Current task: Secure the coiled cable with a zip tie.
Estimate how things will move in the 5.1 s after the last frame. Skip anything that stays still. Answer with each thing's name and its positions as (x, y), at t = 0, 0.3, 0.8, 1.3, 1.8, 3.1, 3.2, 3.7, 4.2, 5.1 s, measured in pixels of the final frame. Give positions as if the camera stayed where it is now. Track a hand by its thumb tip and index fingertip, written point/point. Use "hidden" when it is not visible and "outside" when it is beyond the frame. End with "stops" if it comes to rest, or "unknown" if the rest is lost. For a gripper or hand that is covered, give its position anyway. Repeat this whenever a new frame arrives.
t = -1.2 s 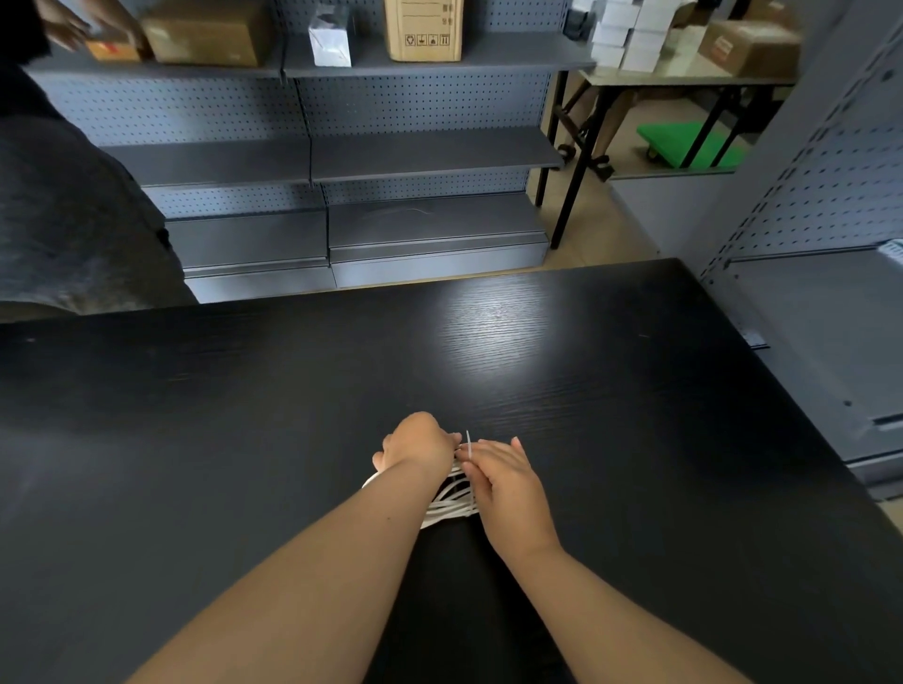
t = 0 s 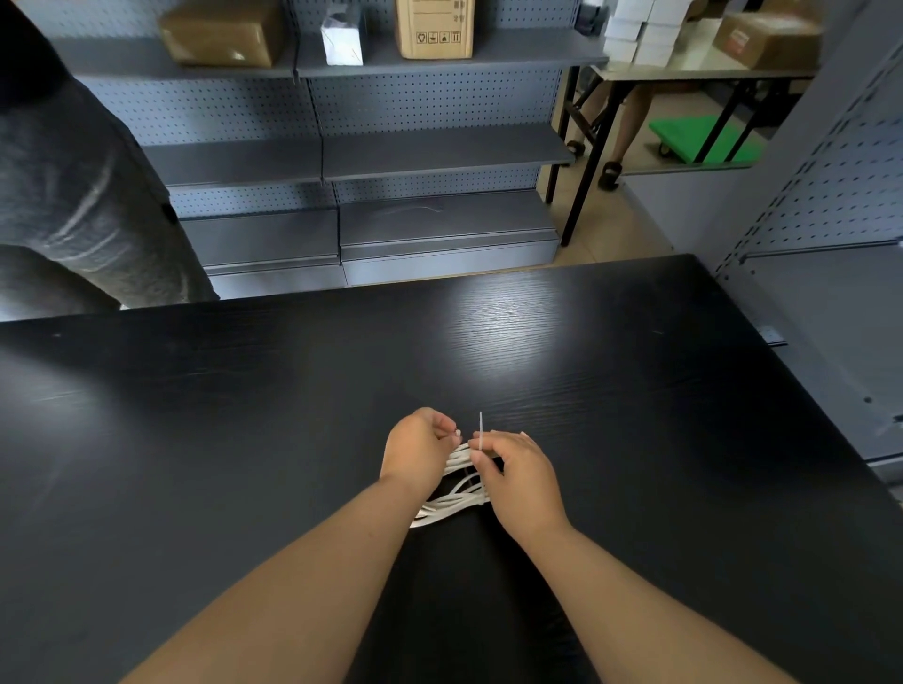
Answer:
coiled white cable: (451, 489) (455, 486) (455, 486) (448, 485) (446, 486) (456, 487) (456, 482) (459, 479) (459, 477) (466, 473)
white zip tie: (481, 439) (479, 439) (476, 439) (465, 437) (462, 438) (465, 441) (465, 441) (464, 442) (468, 459) (463, 441)
left hand: (456, 432)/(452, 426) (456, 431)/(462, 429) (454, 423)/(457, 419) (452, 424)/(452, 418) (452, 427)/(458, 432) (464, 460)/(467, 434) (475, 486)/(469, 434) (474, 493)/(469, 431) (476, 491)/(472, 431) (460, 479)/(465, 446)
right hand: (471, 448)/(463, 441) (472, 440)/(467, 438) (473, 433)/(465, 439) (464, 437)/(460, 446) (463, 439)/(461, 449) (464, 433)/(464, 446) (465, 432)/(465, 443) (461, 437)/(464, 439) (460, 426)/(456, 433) (470, 393)/(460, 405)

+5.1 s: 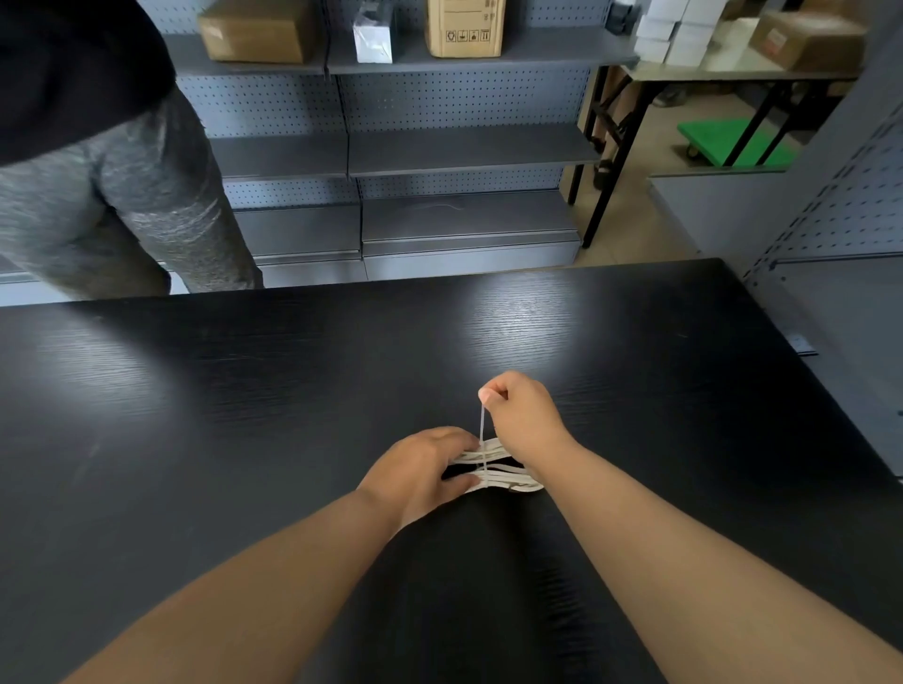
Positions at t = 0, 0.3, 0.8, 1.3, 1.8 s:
coiled white cable: (484, 467) (482, 461) (478, 463) (470, 460) (433, 463)
white zip tie: (483, 434) (479, 428) (471, 417) (471, 411) (441, 408)
left hand: (478, 472)/(483, 440) (469, 461)/(473, 445) (478, 473)/(481, 436) (460, 469)/(463, 452) (406, 474)/(413, 427)
right hand: (491, 388)/(481, 399) (494, 371)/(483, 381) (466, 406)/(462, 408) (473, 392)/(464, 399) (463, 493)/(451, 429)

